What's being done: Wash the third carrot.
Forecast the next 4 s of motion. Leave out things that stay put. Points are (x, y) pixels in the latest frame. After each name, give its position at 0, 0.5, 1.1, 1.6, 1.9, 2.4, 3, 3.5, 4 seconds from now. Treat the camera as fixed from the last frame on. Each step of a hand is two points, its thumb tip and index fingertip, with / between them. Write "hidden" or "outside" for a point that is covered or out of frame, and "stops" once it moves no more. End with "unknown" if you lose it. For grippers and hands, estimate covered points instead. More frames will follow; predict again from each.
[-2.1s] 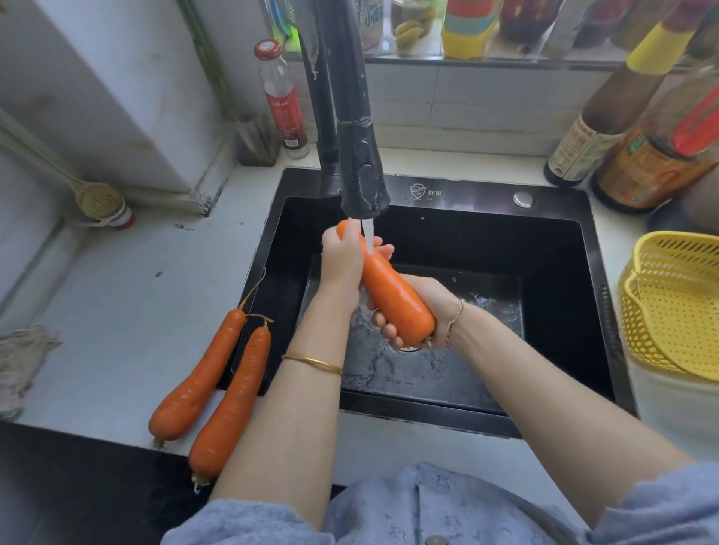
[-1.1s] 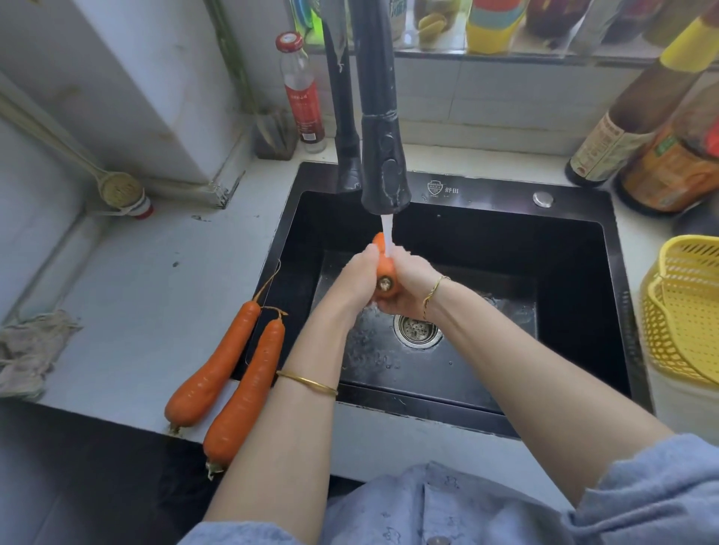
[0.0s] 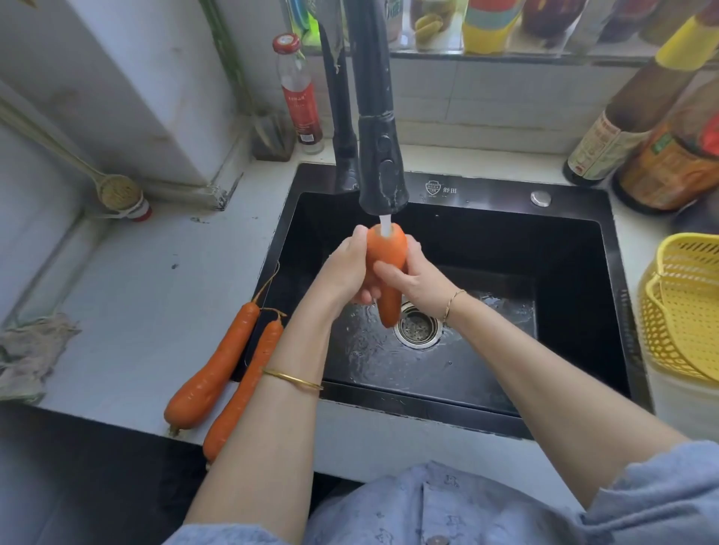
orange carrot without root tail: (388, 270) (402, 283) (390, 274) (394, 275) (382, 264) (400, 267) (398, 271) (407, 273) (400, 273)
left hand: (356, 225)/(380, 260) (404, 226)/(377, 219) (349, 205)/(357, 217) (378, 222)/(360, 221) (385, 225)/(337, 224) (367, 227)/(371, 226) (380, 211)/(376, 213) (388, 212)/(400, 215) (412, 240)/(362, 224)
right hand: (371, 266)/(379, 236) (403, 217)/(378, 268) (402, 249)/(398, 295) (406, 260)/(392, 304) (394, 242)/(384, 285) (404, 264)/(377, 293) (409, 265)/(388, 303) (418, 269)/(407, 312) (415, 258)/(395, 296)

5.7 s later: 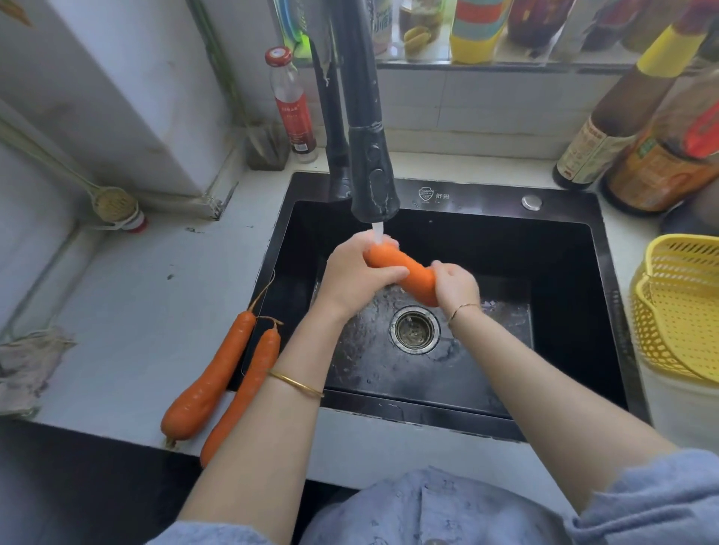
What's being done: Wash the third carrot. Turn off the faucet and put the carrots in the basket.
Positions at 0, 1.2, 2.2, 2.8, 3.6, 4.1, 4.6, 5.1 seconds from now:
orange carrot without root tail: (404, 272) (406, 299) (404, 306) (389, 288) (383, 278) (385, 278) (393, 275) (452, 280)
black faucet handle: hidden hidden hidden hidden (345, 202) (346, 197) (350, 192) (355, 188)
left hand: (404, 269)/(397, 245) (405, 230)/(402, 238) (399, 258)/(386, 239) (347, 224)/(365, 233) (350, 213)/(358, 211) (356, 203)/(369, 194) (367, 182)/(380, 178) (437, 313)/(437, 297)
right hand: (436, 259)/(420, 271) (396, 258)/(386, 301) (399, 259)/(377, 309) (366, 283)/(371, 273) (368, 287)/(371, 265) (371, 287)/(371, 268) (380, 284)/(382, 263) (461, 260)/(454, 266)

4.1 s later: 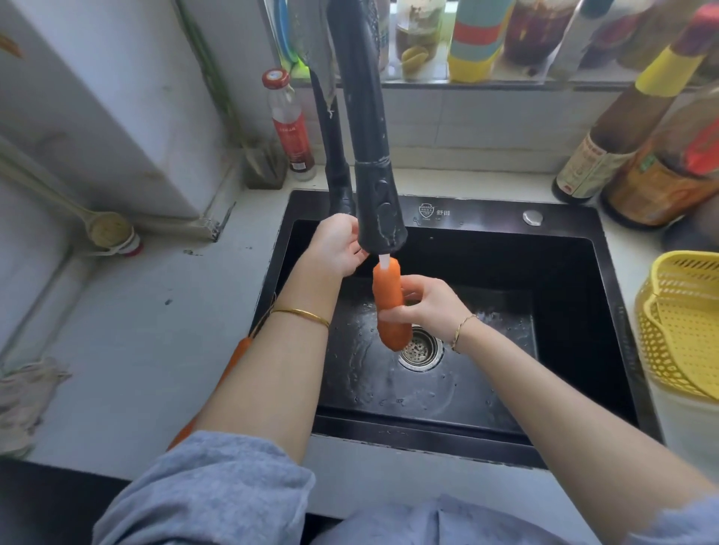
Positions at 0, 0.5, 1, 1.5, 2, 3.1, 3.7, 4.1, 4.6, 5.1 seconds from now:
orange carrot without root tail: (391, 303) (399, 301) (460, 305) (524, 318) (532, 354) (706, 341) (714, 355) stops
orange carrot with short root and leafy stub: (258, 424) (258, 424) (258, 424) (258, 424) (258, 424) (258, 424) (258, 424) (258, 424) (242, 437) (410, 361)
black faucet handle: (346, 216) (351, 213) (355, 208) (358, 203) stops
left hand: (358, 226)/(372, 216) (370, 206)/(384, 203) (445, 339)/(444, 320) (506, 328)/(505, 326) (510, 316)/(515, 312) (671, 342)/(645, 302) (517, 341)/(508, 313) (362, 361)/(360, 341) (278, 378)/(258, 362) (399, 303)/(386, 304)
right hand: (377, 313)/(376, 294) (386, 310)/(387, 288) (467, 283)/(460, 289) (509, 301)/(500, 311) (511, 330)/(520, 346) (691, 316)/(694, 336) (555, 323)/(565, 319) (432, 367)/(405, 349) (383, 361)/(379, 343) (406, 343)/(409, 355)

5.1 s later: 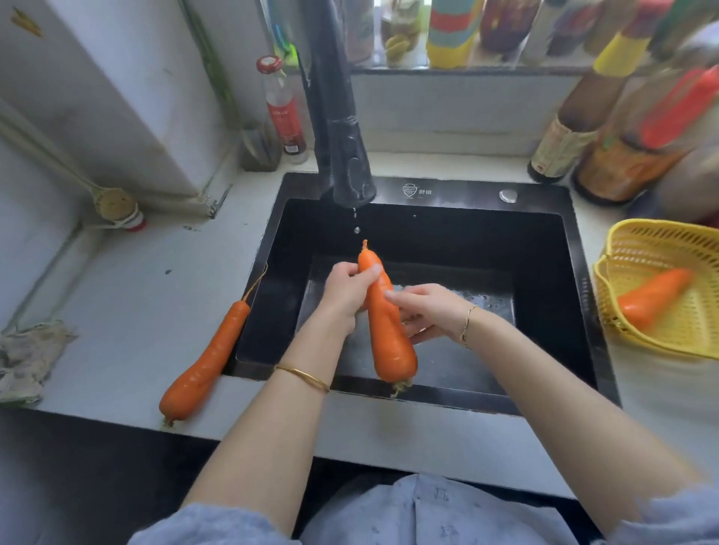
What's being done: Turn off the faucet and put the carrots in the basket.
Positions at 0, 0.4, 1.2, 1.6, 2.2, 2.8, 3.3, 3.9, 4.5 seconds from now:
orange carrot with short root and leafy stub: (386, 317) (487, 313) (646, 281) (623, 279) (636, 277) stops
orange carrot with long thin root: (206, 365) (206, 365) (206, 365) (206, 365) (206, 365) (207, 366) (226, 346) (414, 291) (477, 291)
left hand: (378, 266)/(368, 270) (478, 258)/(463, 264) (576, 275)/(584, 273) (563, 279)/(570, 278) (523, 289)/(531, 286) (260, 329)/(249, 317) (250, 321)/(234, 324) (408, 251)/(413, 268) (469, 250)/(468, 267)
right hand: (381, 296)/(385, 310) (476, 300)/(481, 301) (672, 238)/(667, 272) (654, 238)/(671, 261) (610, 233)/(604, 227) (373, 317)/(365, 317) (368, 313)/(363, 311) (415, 281)/(408, 302) (466, 281)/(462, 295)

